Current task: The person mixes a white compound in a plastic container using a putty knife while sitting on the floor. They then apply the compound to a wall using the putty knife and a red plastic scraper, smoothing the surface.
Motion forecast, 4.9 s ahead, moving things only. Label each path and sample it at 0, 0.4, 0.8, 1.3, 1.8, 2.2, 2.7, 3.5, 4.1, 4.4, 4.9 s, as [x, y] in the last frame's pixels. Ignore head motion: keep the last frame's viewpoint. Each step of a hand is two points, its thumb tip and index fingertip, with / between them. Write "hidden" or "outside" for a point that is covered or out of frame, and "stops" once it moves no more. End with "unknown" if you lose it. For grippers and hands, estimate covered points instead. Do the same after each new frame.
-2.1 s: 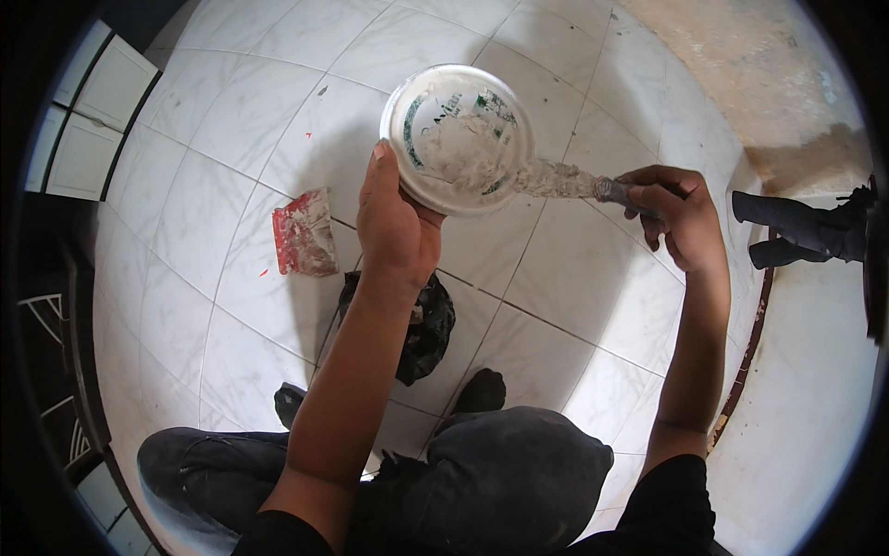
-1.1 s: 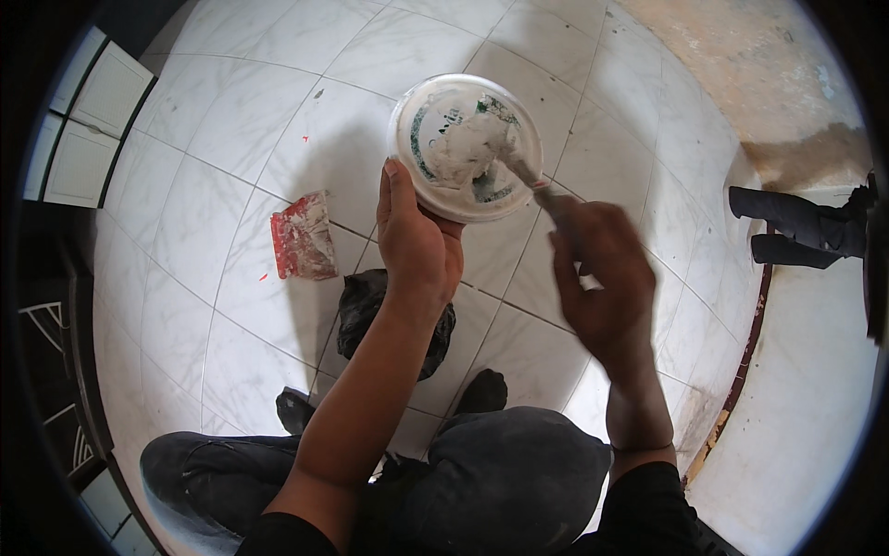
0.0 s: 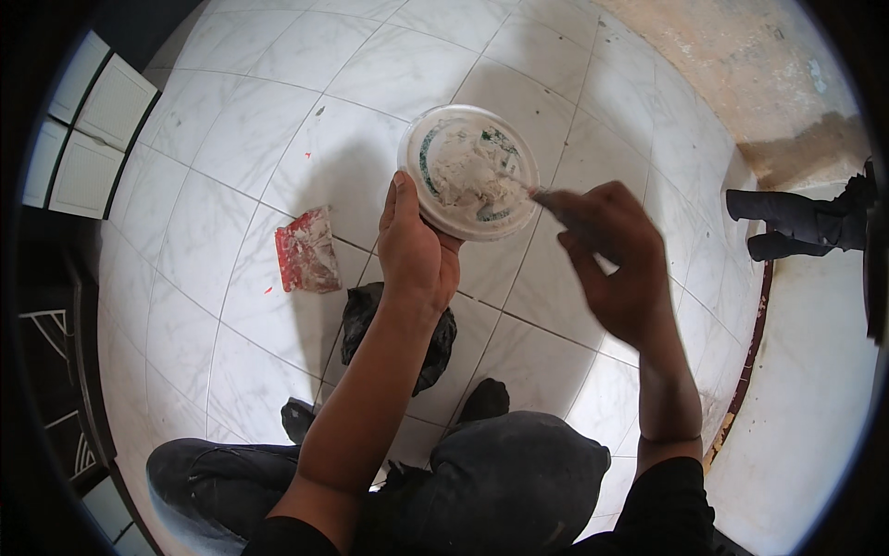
round white plastic lid with putty: [469, 172] [470, 172] [477, 164] [469, 159] [475, 160] [473, 156] [476, 157] [481, 171] [470, 160] [502, 178] [491, 167]
metal putty knife: [542, 197] [551, 180] [557, 210] [534, 224] [530, 222] [525, 216] [593, 156] [537, 215] [590, 187] [585, 162] [515, 224]
left hand: [399, 176]/[430, 159] [395, 176]/[429, 160] [405, 174]/[434, 154] [394, 164]/[428, 144] [393, 168]/[431, 147] [392, 165]/[429, 144] [396, 165]/[430, 148] [403, 168]/[436, 157] [389, 170]/[423, 152] [418, 173]/[449, 162] [413, 164]/[445, 149]
right hand: [575, 237]/[549, 200] [580, 210]/[572, 183] [594, 228]/[577, 217] [555, 278]/[540, 238] [554, 276]/[540, 245] [563, 259]/[543, 233] [638, 165]/[620, 156] [559, 266]/[551, 230] [635, 198]/[619, 195] [623, 164]/[608, 161] [542, 272]/[531, 229]

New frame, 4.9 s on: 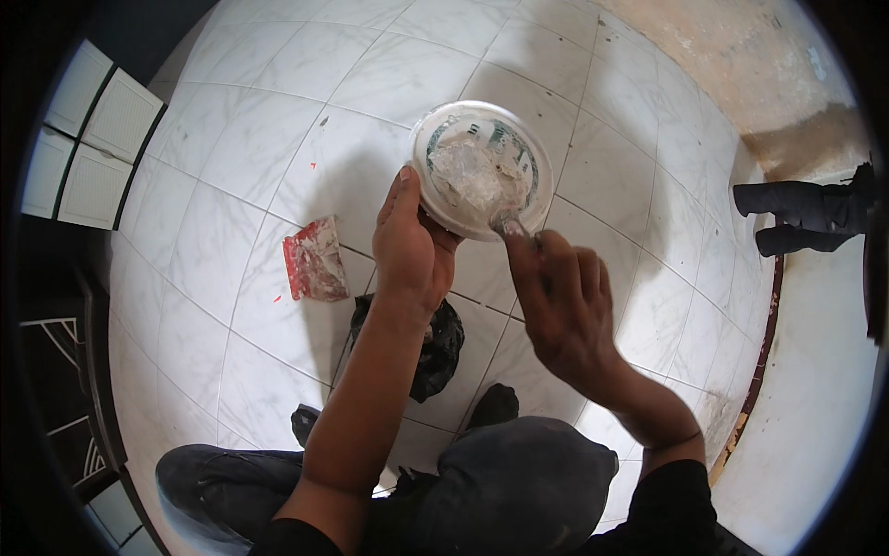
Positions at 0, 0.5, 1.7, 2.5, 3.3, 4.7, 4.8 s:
round white plastic lid with putty: [482, 170] [460, 151] [446, 155] [465, 158] [489, 177] [488, 171] [496, 172]
metal putty knife: [507, 225] [521, 238] [552, 234] [550, 201] [547, 214] [539, 235] [555, 232]
left hand: [403, 172]/[436, 155] [377, 168]/[407, 146] [377, 171]/[404, 150] [391, 180]/[419, 158] [418, 175]/[445, 161] stops
right hand: [538, 273]/[522, 230] [533, 294]/[526, 264] [606, 262]/[588, 245] [582, 257]/[578, 221] [572, 262]/[561, 227] [597, 279]/[570, 253] [602, 273]/[581, 243]

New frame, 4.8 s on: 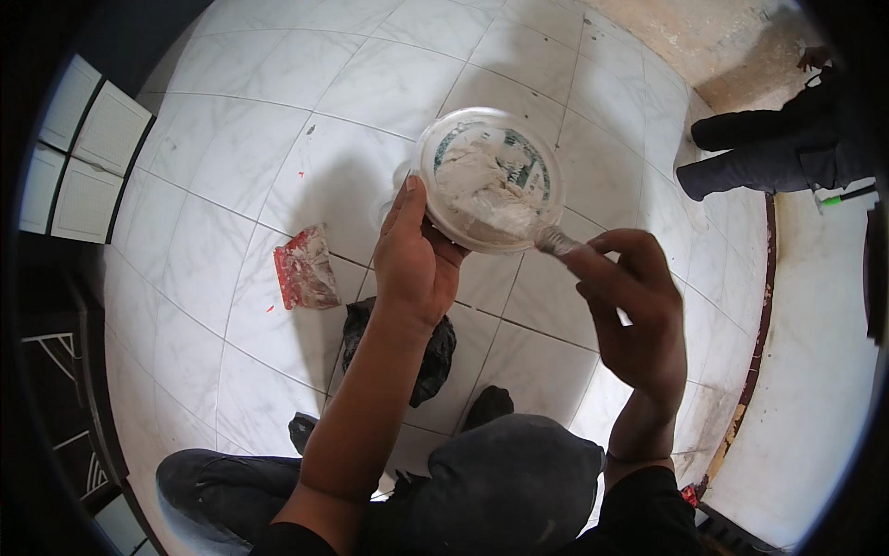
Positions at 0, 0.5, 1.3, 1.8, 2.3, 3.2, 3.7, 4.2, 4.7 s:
round white plastic lid with putty: [489, 179] [508, 200] [482, 178] [467, 170] [476, 173] [468, 170] [471, 176] [448, 161] [446, 155]
metal putty knife: [549, 239] [588, 131] [566, 228] [583, 227] [557, 209] [557, 223] [544, 228] [528, 279] [571, 231]
left hand: [410, 180]/[439, 165] [433, 191]/[463, 179] [400, 183]/[436, 166] [389, 186]/[421, 165] [400, 189]/[428, 168] [388, 187]/[418, 165] [391, 194]/[424, 172] [372, 183]/[404, 158] [365, 182]/[398, 156]
right hand: [596, 279]/[575, 250] [608, 131]/[616, 122] [623, 279]/[601, 252] [640, 235]/[622, 228] [603, 236]/[595, 221] [582, 286]/[583, 254] [563, 294]/[581, 254] [556, 337]/[546, 317] [603, 286]/[596, 256]

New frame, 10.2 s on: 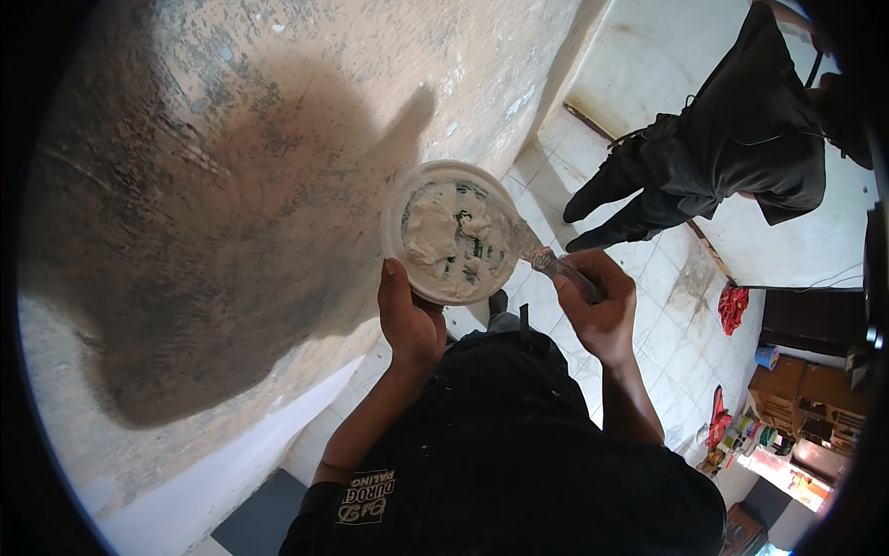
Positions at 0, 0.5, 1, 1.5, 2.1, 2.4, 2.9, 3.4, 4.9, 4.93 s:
round white plastic lid with putty: [453, 232] [461, 230] [460, 233] [470, 249] [474, 256] [457, 246] [433, 282] [420, 292] stops
metal putty knife: [539, 257] [559, 255] [563, 259] [548, 267] [543, 268] [551, 218] [497, 163] [496, 137] [526, 124] [532, 127]
left hand: [386, 261]/[413, 233] [390, 262]/[420, 233] [398, 257]/[422, 233] [413, 251]/[440, 240] [407, 258]/[437, 245] [391, 269]/[423, 247] [377, 304]/[400, 282] [368, 322]/[386, 296] [369, 306]/[393, 284] [369, 305]/[393, 283]
right hand: [563, 277]/[564, 269] [586, 277]/[584, 260] [594, 273]/[592, 262] [578, 285]/[575, 268] [567, 271]/[558, 261] [577, 237]/[557, 225] [512, 174]/[503, 176] [511, 135]/[508, 146] [533, 115]/[541, 129] [540, 122]/[548, 136]

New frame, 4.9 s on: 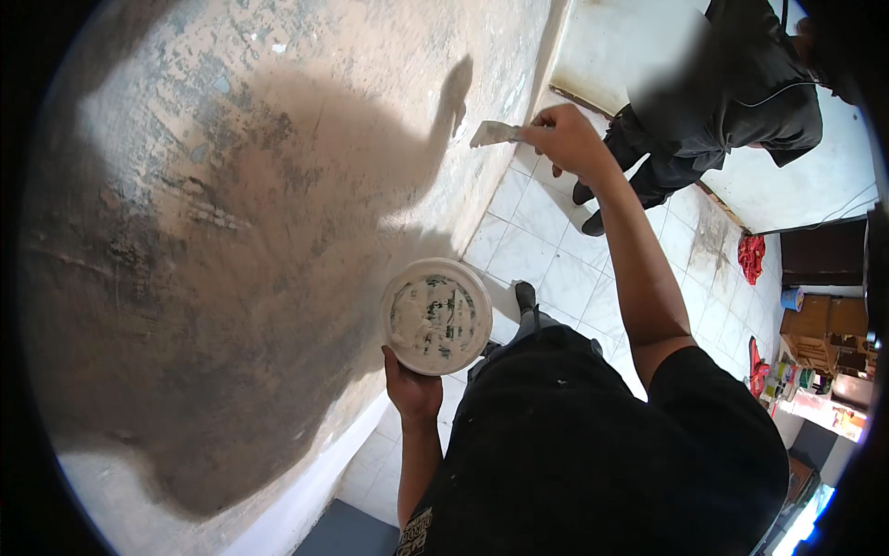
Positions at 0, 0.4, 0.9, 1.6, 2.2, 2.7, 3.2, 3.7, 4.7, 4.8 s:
round white plastic lid with putty: [436, 316] [433, 315] [435, 316] [437, 314] [433, 316] [428, 318] [424, 320] [426, 317] [420, 318] [418, 320]
metal putty knife: [514, 133] [460, 118] [533, 142] [544, 132] [532, 115] [494, 135] [472, 166] [504, 140] [462, 151] [457, 171]
left hand: [385, 346]/[406, 318] [380, 344]/[402, 316] [379, 338]/[404, 314] [378, 334]/[404, 312] [378, 336]/[402, 313] [375, 336]/[398, 315] [373, 337]/[395, 314] [372, 335]/[395, 313] [366, 337]/[389, 314] [364, 339]/[386, 314]
right hand: [521, 128]/[533, 139] [466, 120]/[475, 127] [533, 141]/[549, 151] [545, 128]/[553, 141] [535, 114]/[543, 118] [490, 152]/[498, 146] [470, 178]/[479, 150] [497, 161]/[502, 140] [456, 186]/[466, 157] [455, 203]/[463, 173]

